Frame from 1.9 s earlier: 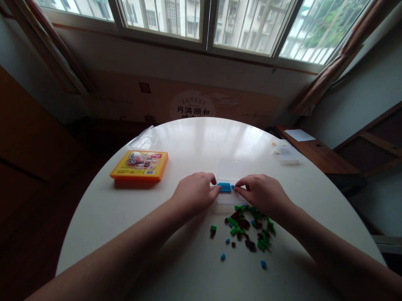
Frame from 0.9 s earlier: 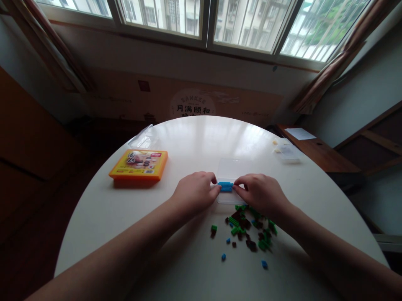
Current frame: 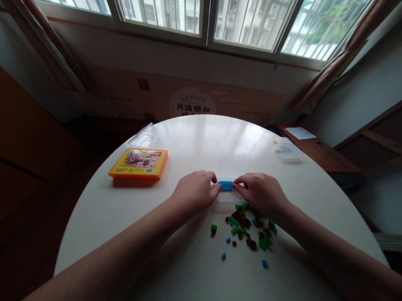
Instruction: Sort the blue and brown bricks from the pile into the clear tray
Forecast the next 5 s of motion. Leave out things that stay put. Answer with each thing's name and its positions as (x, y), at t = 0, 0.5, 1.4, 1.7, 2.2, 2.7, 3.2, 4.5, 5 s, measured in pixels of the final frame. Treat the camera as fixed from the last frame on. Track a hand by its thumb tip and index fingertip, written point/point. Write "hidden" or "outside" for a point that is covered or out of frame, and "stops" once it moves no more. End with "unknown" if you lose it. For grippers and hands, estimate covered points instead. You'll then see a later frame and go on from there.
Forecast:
left hand: (221, 186)/(216, 185) (221, 186)/(215, 185) (213, 180)/(212, 181) (214, 186)/(222, 188) (218, 198)/(224, 203) (216, 214)/(228, 220) (216, 215)/(226, 220) (218, 216)/(226, 220) (220, 214)/(227, 218)
right hand: (236, 183)/(235, 185) (236, 183)/(236, 185) (258, 180)/(253, 180) (262, 180)/(257, 182) (274, 204)/(266, 212) (274, 209)/(262, 215) (275, 204)/(264, 209) (268, 205)/(269, 210) (268, 205)/(264, 208)

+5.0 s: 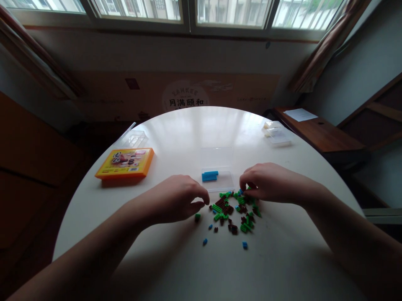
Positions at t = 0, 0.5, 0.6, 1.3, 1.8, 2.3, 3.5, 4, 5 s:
small blue brick: (241, 191) (236, 183) (232, 180) (223, 177) (221, 176) (222, 176) (220, 172) stops
left hand: (201, 205)/(208, 208) (201, 185)/(202, 186) (202, 185)/(202, 186) (206, 193)/(206, 193) (206, 192)/(203, 194) (207, 193)/(202, 195) (204, 192)/(200, 196) (205, 191)/(201, 196) (207, 192)/(203, 194)
right hand: (250, 193)/(247, 196) (243, 185)/(241, 189) (238, 181)/(236, 184) (227, 174)/(223, 176) (225, 174)/(223, 175) (225, 173)/(224, 176) (223, 173)/(221, 175) (222, 173)/(220, 175) (245, 184)/(242, 188)

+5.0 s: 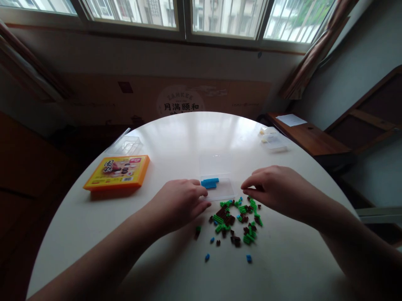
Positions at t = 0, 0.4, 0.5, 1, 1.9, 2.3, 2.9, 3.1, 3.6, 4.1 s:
left hand: (208, 201)/(204, 204) (209, 200)/(207, 200) (209, 199)/(207, 200) (207, 187)/(206, 190) (204, 185)/(202, 189) (200, 186)/(193, 193) (201, 185)/(196, 180) (200, 185)/(197, 180) (201, 188)/(198, 183) (201, 188)/(199, 186)

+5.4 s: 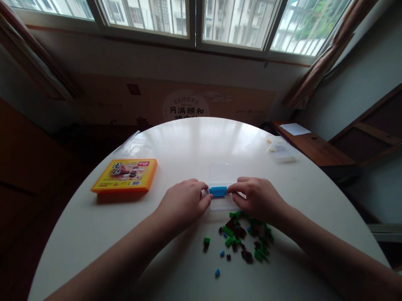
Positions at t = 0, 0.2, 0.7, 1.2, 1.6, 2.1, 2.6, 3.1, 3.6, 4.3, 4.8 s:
small blue brick: (249, 210) (249, 210) (249, 210) (250, 209) (250, 202) hidden hidden hidden hidden (232, 196) (231, 194)
right hand: (234, 194)/(227, 194) (235, 194)/(228, 195) (265, 196)/(256, 198) (256, 208)/(253, 211) (255, 201)/(251, 203) (255, 195)/(252, 198) (254, 193)/(249, 194) (252, 191)/(251, 191) (249, 191)/(247, 193) (234, 195)/(231, 195) (235, 195)/(232, 197)

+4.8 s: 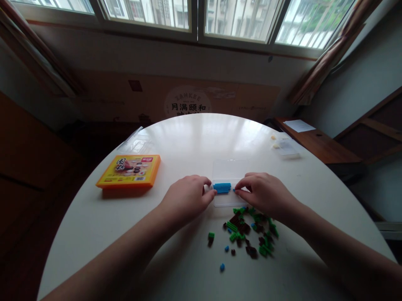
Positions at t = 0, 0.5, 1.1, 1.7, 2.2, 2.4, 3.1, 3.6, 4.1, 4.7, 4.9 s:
right hand: (238, 191)/(236, 193) (235, 190)/(234, 191) (235, 189)/(233, 190) (259, 203)/(255, 208) (270, 214)/(267, 222) (268, 212)/(266, 219) (268, 210)/(264, 216) (261, 219)/(260, 227) (261, 222)/(263, 231) stops

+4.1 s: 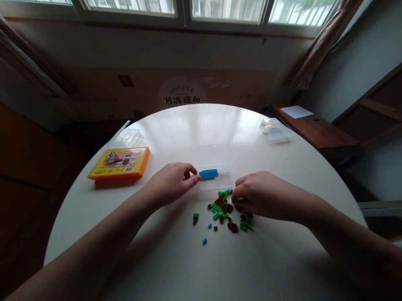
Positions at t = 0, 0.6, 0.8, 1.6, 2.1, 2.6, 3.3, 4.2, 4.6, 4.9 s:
small blue brick: (236, 207) (236, 207) (236, 207) hidden hidden (222, 181) stops
small blue brick: (231, 192) (231, 192) (231, 192) (231, 192) (231, 192) (231, 192) (231, 192) (231, 192) (228, 187) (226, 185)
right hand: (240, 202)/(243, 210) (240, 202)/(241, 210) (239, 203)/(242, 211) (242, 206)/(246, 213) (228, 178)/(226, 182) (233, 177)/(228, 179) (247, 193)/(242, 198) (245, 187)/(244, 190) (232, 178)/(230, 181) (226, 180)/(226, 184)

